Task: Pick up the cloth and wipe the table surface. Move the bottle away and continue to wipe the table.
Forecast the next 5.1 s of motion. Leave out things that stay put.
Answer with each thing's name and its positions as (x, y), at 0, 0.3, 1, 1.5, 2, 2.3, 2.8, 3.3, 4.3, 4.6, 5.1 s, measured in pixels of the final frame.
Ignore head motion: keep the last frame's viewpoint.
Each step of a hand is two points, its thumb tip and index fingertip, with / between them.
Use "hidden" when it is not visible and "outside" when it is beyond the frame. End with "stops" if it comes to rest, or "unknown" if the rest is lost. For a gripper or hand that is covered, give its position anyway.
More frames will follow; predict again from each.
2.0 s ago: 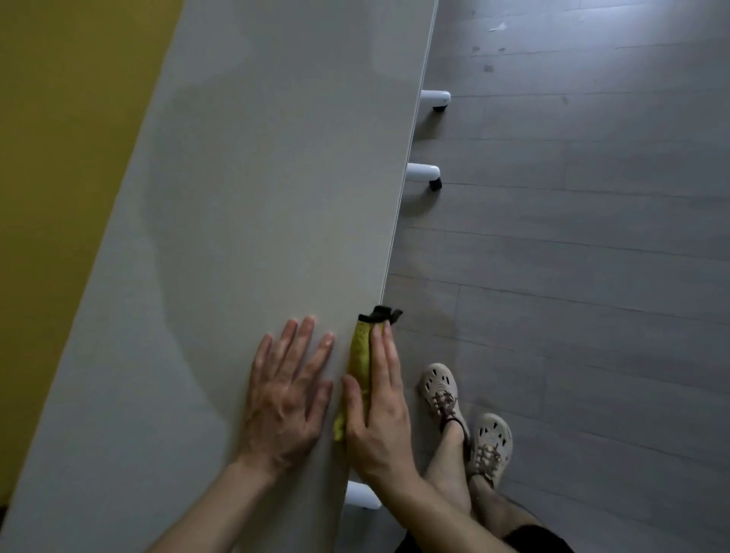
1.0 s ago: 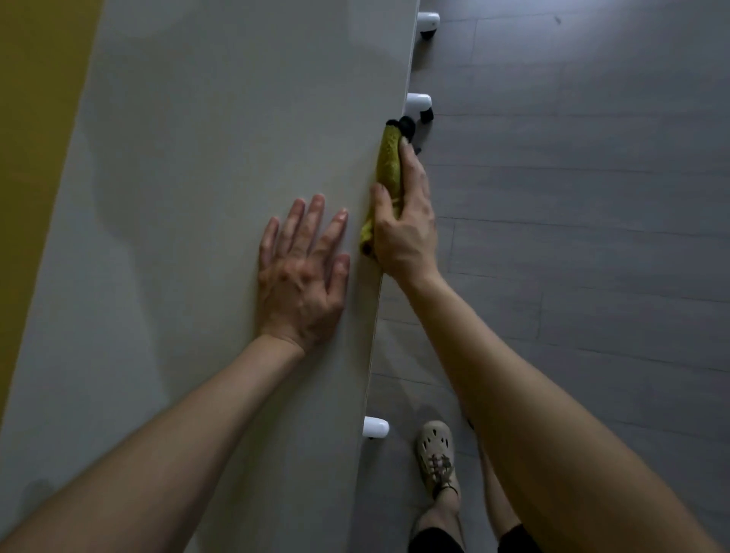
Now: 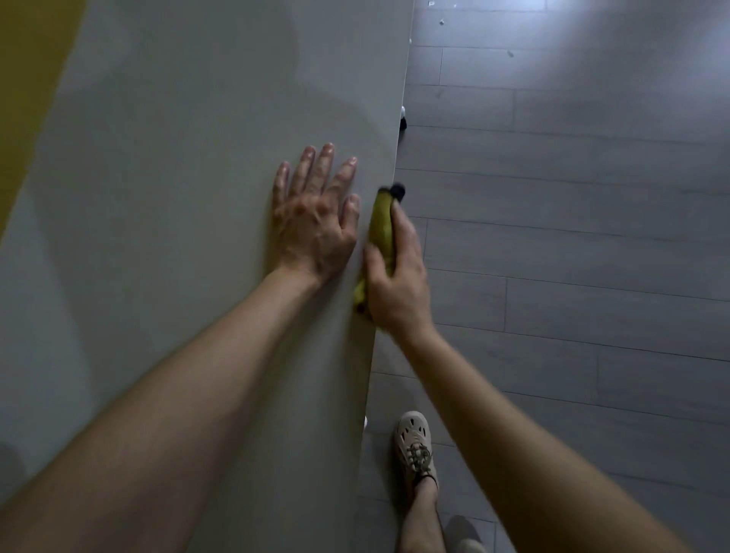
yellow cloth with black trim: (381, 237) (365, 347) (347, 500) (348, 508) (359, 420) (342, 542) outside outside outside outside outside
left hand: (352, 192)/(348, 153) (347, 202)/(344, 169) (294, 436)/(291, 386) (292, 435)/(292, 386) (294, 435)/(293, 387) (293, 436)/(293, 386) (297, 460)/(296, 401) outside outside outside outside
right hand: (367, 239)/(393, 194) (349, 361)/(376, 302) (330, 510)/(361, 442) (331, 526)/(359, 457) (343, 435)/(372, 376) (325, 552)/(356, 480) outside outside outside outside outside

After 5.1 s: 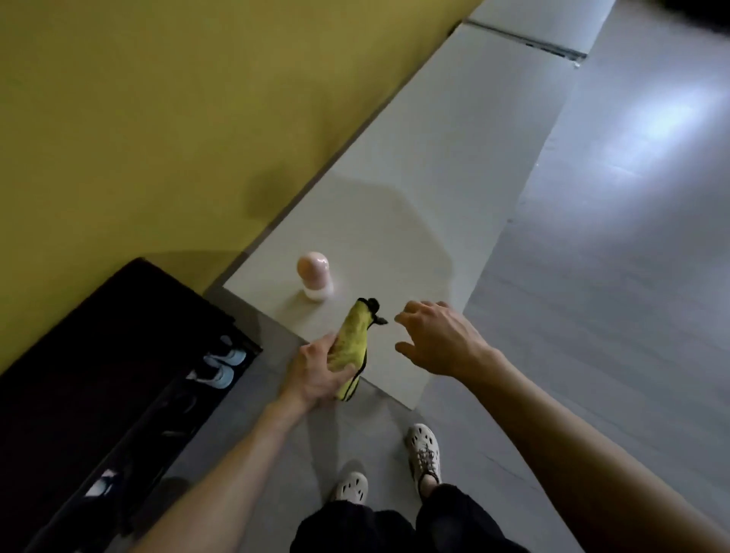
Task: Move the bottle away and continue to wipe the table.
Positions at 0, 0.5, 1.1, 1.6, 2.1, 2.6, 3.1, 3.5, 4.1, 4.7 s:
yellow cloth with black trim: (352, 344) (256, 365) (267, 300) (307, 293) (279, 308) (244, 302) (244, 294) (258, 304) (277, 317) (352, 361)
pink and white bottle: (315, 276) (315, 276) (344, 245) (378, 205) stops
left hand: (359, 365)/(346, 353) (268, 380)/(250, 372) (278, 331)/(254, 309) (315, 322)/(292, 304) (306, 310)/(284, 317) (239, 298)/(211, 307) (243, 289)/(217, 290) (261, 300)/(235, 300) (279, 313)/(253, 312) (357, 359)/(330, 358)
right hand: (391, 338)/(396, 318) (314, 288)/(298, 243) (341, 239)/(329, 231) (345, 234)/(328, 221) (294, 278)/(278, 274) (301, 282)/(282, 272) (301, 281)/(282, 272) (300, 281)/(282, 272) (299, 290)/(281, 280) (302, 294)/(279, 279)

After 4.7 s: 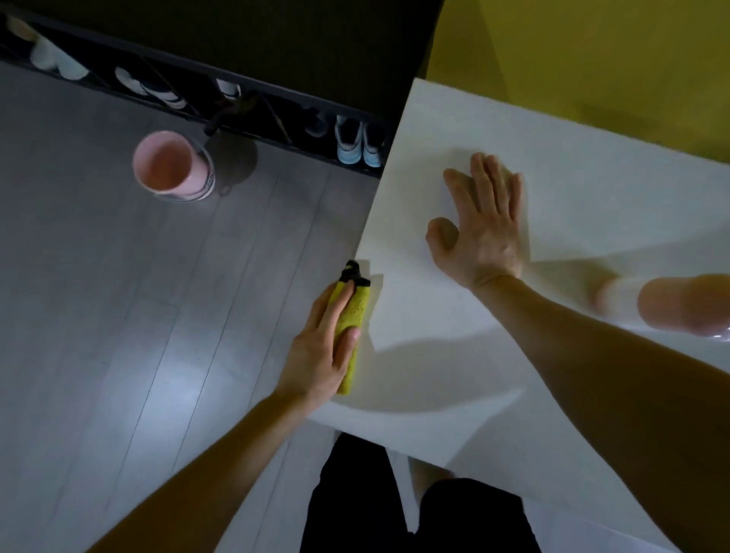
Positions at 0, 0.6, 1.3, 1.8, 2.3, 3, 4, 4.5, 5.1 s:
yellow cloth with black trim: (352, 322) (338, 366) (422, 105) (362, 291) (383, 253) (489, 167) (522, 142) stops
left hand: (356, 328)/(351, 286) (344, 367)/(332, 323) (425, 102)/(417, 65) (370, 293)/(361, 251) (389, 248)/(375, 194) (421, 172)/(415, 140) (425, 151)/(401, 125) (429, 161)/(392, 128) (437, 168)/(404, 135)
right hand: (439, 214)/(457, 168) (437, 222)/(456, 170) (435, 222)/(458, 172) (436, 221)/(454, 176) (406, 274)/(415, 269) (493, 193)/(522, 165) (515, 112)/(528, 112) (507, 121)/(511, 107) (509, 130)/(508, 106)

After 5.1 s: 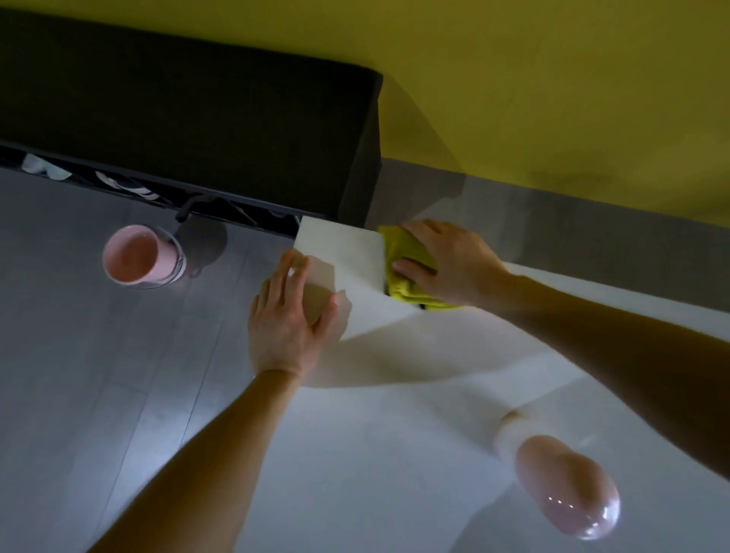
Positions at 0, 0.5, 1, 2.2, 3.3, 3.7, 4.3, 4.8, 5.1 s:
yellow cloth with black trim: (411, 269) (338, 255) (448, 282) (728, 343) (520, 278) outside outside (666, 316) outside
left hand: (334, 295)/(303, 262) (332, 293)/(302, 263) (335, 294)/(330, 264) (484, 364)/(511, 274) (487, 368)/(500, 280) (598, 380)/(600, 294) (638, 454)/(650, 321) (641, 452)/(658, 323) (647, 459)/(658, 323)
right hand: (394, 261)/(402, 229) (323, 251)/(328, 208) (431, 282)/(444, 245) (727, 315)/(727, 317) (515, 270)/(521, 268) outside outside/(721, 310) (674, 309)/(668, 301) outside

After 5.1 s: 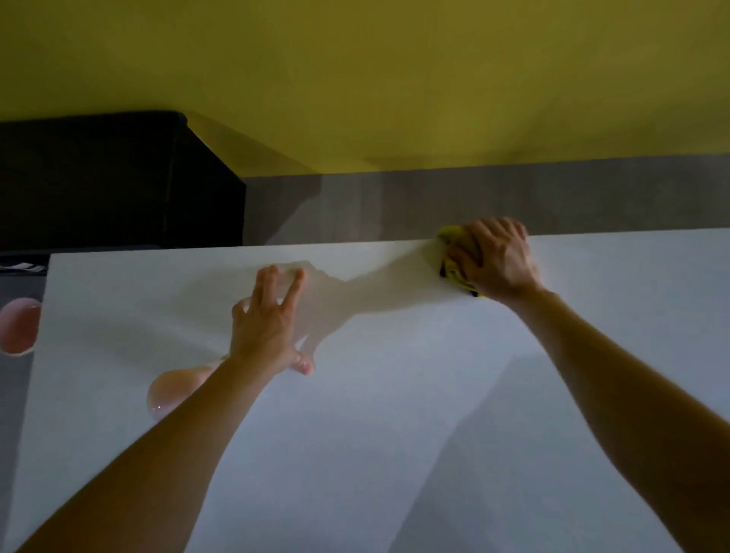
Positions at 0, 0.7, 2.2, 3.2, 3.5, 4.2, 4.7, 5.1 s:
yellow cloth with black trim: (460, 259) (498, 255) outside (596, 243) outside outside outside outside
left hand: (326, 365)/(304, 263) (333, 366)/(305, 263) (578, 362)/(581, 261) (578, 363)/(586, 262) (575, 360)/(582, 262) outside outside outside
right hand: (455, 243)/(466, 238) (499, 237)/(511, 239) outside (592, 229)/(595, 235) (727, 225)/(728, 224) outside outside outside

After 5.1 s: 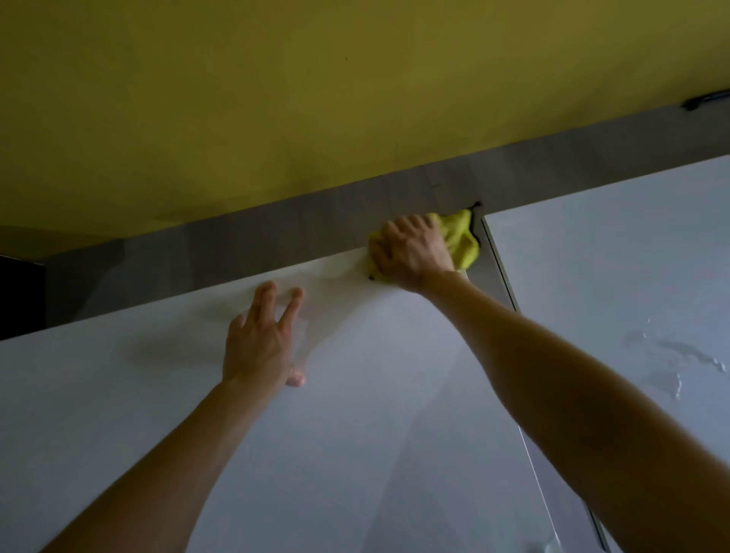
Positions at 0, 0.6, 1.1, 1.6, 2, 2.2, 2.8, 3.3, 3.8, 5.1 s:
yellow cloth with black trim: (445, 242) (416, 354) (405, 409) (426, 471) outside outside outside outside outside outside
left hand: (318, 374)/(300, 277) (309, 373)/(298, 282) (382, 414)/(346, 398) (444, 435)/(446, 450) (705, 548)/outside outside outside outside outside (693, 295)/(661, 289)
right hand: (373, 239)/(391, 245) (373, 387)/(375, 350) (433, 523)/(439, 496) outside outside outside outside outside outside/(727, 380) outside

